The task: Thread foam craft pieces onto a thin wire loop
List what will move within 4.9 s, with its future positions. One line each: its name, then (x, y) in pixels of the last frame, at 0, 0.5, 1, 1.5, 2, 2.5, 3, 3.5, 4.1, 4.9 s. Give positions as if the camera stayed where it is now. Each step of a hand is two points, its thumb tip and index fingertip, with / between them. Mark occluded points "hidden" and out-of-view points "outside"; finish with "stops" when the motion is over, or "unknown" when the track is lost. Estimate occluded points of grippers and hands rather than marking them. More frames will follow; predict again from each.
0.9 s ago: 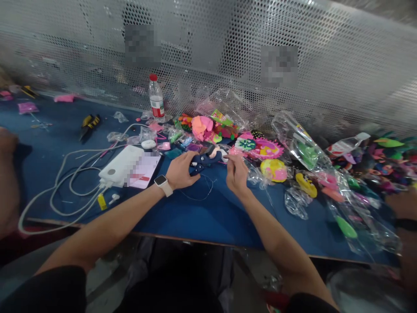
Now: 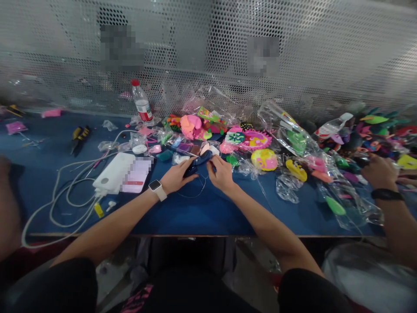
dark blue foam piece: (199, 163) (198, 162) (198, 161) (199, 164) (195, 165) (193, 151) (196, 143) (185, 138) stops
left hand: (197, 174)/(197, 156) (196, 172)/(194, 158) (195, 171)/(192, 162) (194, 170)/(193, 181) (192, 163)/(193, 179) (194, 146)/(195, 163) (200, 142)/(194, 133) (208, 157)/(197, 164) (186, 170)/(183, 177) (190, 177)/(185, 181)
right hand: (208, 161)/(207, 166) (205, 163)/(201, 165) (207, 162)/(203, 165) (208, 161)/(203, 157) (207, 158)/(203, 157) (223, 149)/(217, 142) (215, 153)/(210, 153) (211, 154)/(207, 162) (197, 173)/(194, 175) (197, 174)/(192, 173)

